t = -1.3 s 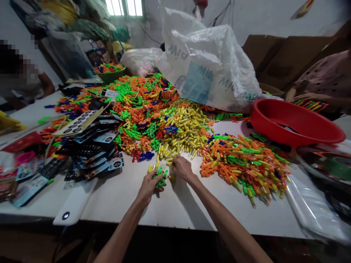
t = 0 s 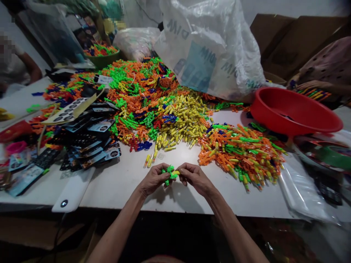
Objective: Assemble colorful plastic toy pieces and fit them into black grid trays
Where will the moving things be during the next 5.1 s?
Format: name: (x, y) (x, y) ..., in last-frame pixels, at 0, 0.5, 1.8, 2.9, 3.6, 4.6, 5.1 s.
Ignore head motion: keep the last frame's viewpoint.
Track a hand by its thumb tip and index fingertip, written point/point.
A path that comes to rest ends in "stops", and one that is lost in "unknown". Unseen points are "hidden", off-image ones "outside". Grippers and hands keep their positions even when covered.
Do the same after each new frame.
green plastic toy figure: (170, 175) (178, 177) (196, 140) stops
red plastic toy figure: (134, 145) (134, 145) (158, 163) (163, 165) (169, 154) (187, 164) (193, 167)
left hand: (171, 174)/(172, 172) (182, 179)/(184, 174) (157, 160)/(155, 155) (163, 163)/(159, 161) (168, 154)/(165, 149) (188, 164)/(185, 163) (196, 166)/(191, 165)
right hand: (180, 170)/(178, 174) (185, 173)/(187, 178) (165, 161)/(167, 160) (171, 168)/(172, 165) (195, 154)/(196, 153) (194, 165)/(194, 163) (199, 165)/(200, 165)

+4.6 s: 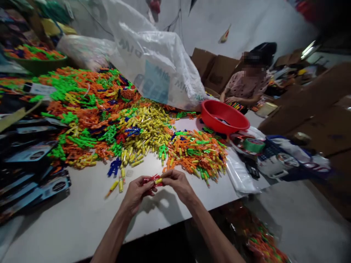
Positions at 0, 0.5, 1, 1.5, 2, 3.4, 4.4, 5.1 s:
red plastic toy figure: (155, 182) (161, 183) (161, 172) (176, 147) (182, 155) stops
blue plastic toy figure: (115, 167) (115, 167) (115, 167) (115, 167) (123, 160) (92, 194) (121, 213) (179, 153)
left hand: (155, 182)/(153, 182) (163, 182)/(159, 182) (161, 169)/(160, 164) (119, 161)/(113, 155) (126, 159)/(125, 154) (102, 190)/(94, 188) (126, 207)/(127, 204) (108, 176)/(116, 168)
right hand: (161, 182)/(161, 179) (166, 180)/(167, 179) (163, 177)/(162, 165) (177, 149)/(177, 144) (151, 155)/(150, 148) (109, 211)/(108, 205) (135, 203)/(135, 208) (174, 156)/(177, 153)

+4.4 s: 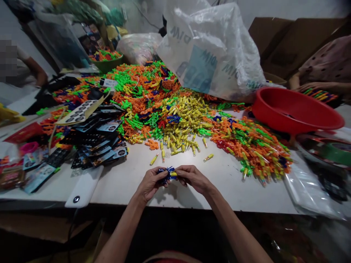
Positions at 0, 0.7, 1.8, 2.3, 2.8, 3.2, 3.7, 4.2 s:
blue plastic toy figure: (167, 174) (223, 138) (228, 144) (228, 144) hidden hidden hidden hidden
orange plastic toy figure: (152, 144) (154, 146) (161, 163) (165, 165) (219, 146) hidden hidden hidden
yellow plastic toy figure: hidden hidden (135, 138) (135, 138) (147, 143) (157, 147) (172, 164) (177, 180)
yellow plastic tube piece: (208, 158) (208, 158) (208, 158) (208, 158) (208, 158) (190, 153) (179, 155) (180, 174)
left hand: (169, 172)/(169, 172) (152, 148)/(158, 144) (162, 159)/(161, 159) (171, 160)/(168, 162) (143, 141)/(146, 134) (162, 149)/(162, 150) (181, 169)/(178, 175) (185, 188)/(184, 191)
right hand: (177, 171)/(175, 176) (214, 141)/(217, 139) (173, 165)/(171, 165) (174, 167)/(175, 165) (213, 154)/(210, 150) (192, 149)/(194, 149) (183, 153)/(184, 152) (186, 171)/(183, 169)

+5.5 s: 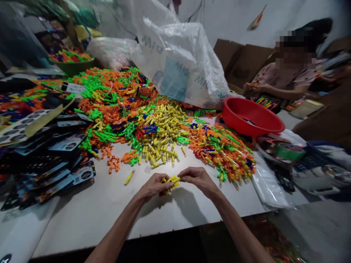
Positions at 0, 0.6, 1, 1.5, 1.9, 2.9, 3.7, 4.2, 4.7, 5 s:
yellow plastic toy figure: (169, 183) (195, 160) stops
orange plastic toy figure: (129, 157) (137, 163) (143, 168) (153, 183) (160, 187) (188, 167) stops
green plastic toy figure: hidden hidden (130, 165) (130, 165) (130, 165) (147, 178) (166, 189) (186, 172) (189, 173) (189, 173)
orange plastic toy figure: (114, 164) (114, 164) (114, 164) (114, 164) (114, 164) (114, 164) (114, 164) (114, 164) (124, 176) (131, 185)
yellow plastic tube piece: (129, 178) (129, 178) (129, 178) (129, 178) (129, 178) (129, 178) (129, 178) (132, 182) (135, 186) (147, 183)
right hand: (184, 178)/(182, 176) (181, 151)/(180, 149) (163, 165)/(163, 167) (165, 175)/(165, 180) (169, 179)/(171, 185) (160, 170)/(162, 176) (175, 182)/(178, 193) (179, 166)/(178, 162) (144, 184)/(141, 185) (151, 188)/(150, 188)

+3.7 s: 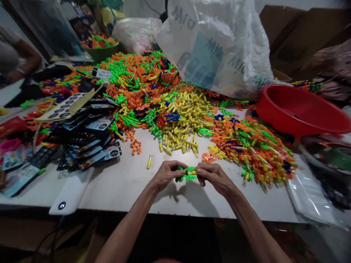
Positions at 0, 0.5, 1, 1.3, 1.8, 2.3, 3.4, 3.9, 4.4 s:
green plastic toy figure: (187, 174) (205, 161) (210, 164) stops
orange plastic toy figure: (136, 147) (136, 147) (145, 158) (152, 166) (165, 172) (163, 171) (175, 171) (173, 170) (183, 168)
yellow plastic tube piece: (149, 161) (151, 164) (152, 168) (165, 167) (173, 175) (172, 175) (179, 174) (180, 175) (187, 173)
left hand: (187, 172)/(188, 170) (160, 161)/(163, 154) unknown
right hand: (196, 169)/(198, 180) (199, 154)/(198, 151) (162, 167)/(159, 168) (170, 171)/(169, 171) (177, 177)/(173, 176) (174, 179)/(174, 177) (183, 178)/(183, 177) (183, 177)/(183, 178) (196, 174)/(195, 173)

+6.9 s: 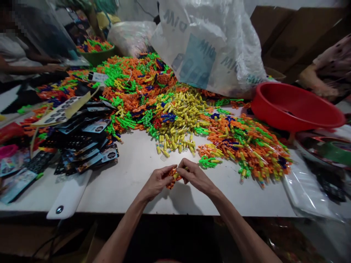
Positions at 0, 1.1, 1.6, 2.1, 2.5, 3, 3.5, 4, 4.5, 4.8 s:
orange plastic toy figure: (173, 178) (205, 153) (205, 153) (205, 153) (205, 153) hidden hidden hidden hidden hidden
green plastic toy figure: (154, 132) (154, 132) (150, 152) (164, 167) (170, 176) (190, 156) hidden hidden hidden hidden
red plastic toy figure: hidden hidden hidden hidden hidden hidden (151, 130) (135, 141) (136, 145) (153, 151)
green plastic toy figure: hidden hidden (153, 135) (153, 135) (153, 135) (153, 135) (150, 141) (147, 148) (147, 150) (174, 186)
left hand: (178, 177)/(179, 165) (147, 142)/(142, 135) (149, 151)/(143, 147) (165, 165)/(164, 169) (170, 171)/(169, 175) (169, 155)/(169, 156) (155, 139)/(155, 134) (140, 140)/(136, 141) (144, 147)/(141, 146) (154, 148)/(153, 149)
right hand: (177, 169)/(181, 173) (180, 154)/(180, 156) (175, 156)/(176, 159) (180, 157)/(180, 160) (180, 168)/(179, 171) (201, 154)/(201, 153) (187, 143)/(187, 143) (188, 140)/(191, 136) (178, 146)/(181, 149) (161, 155)/(162, 155)

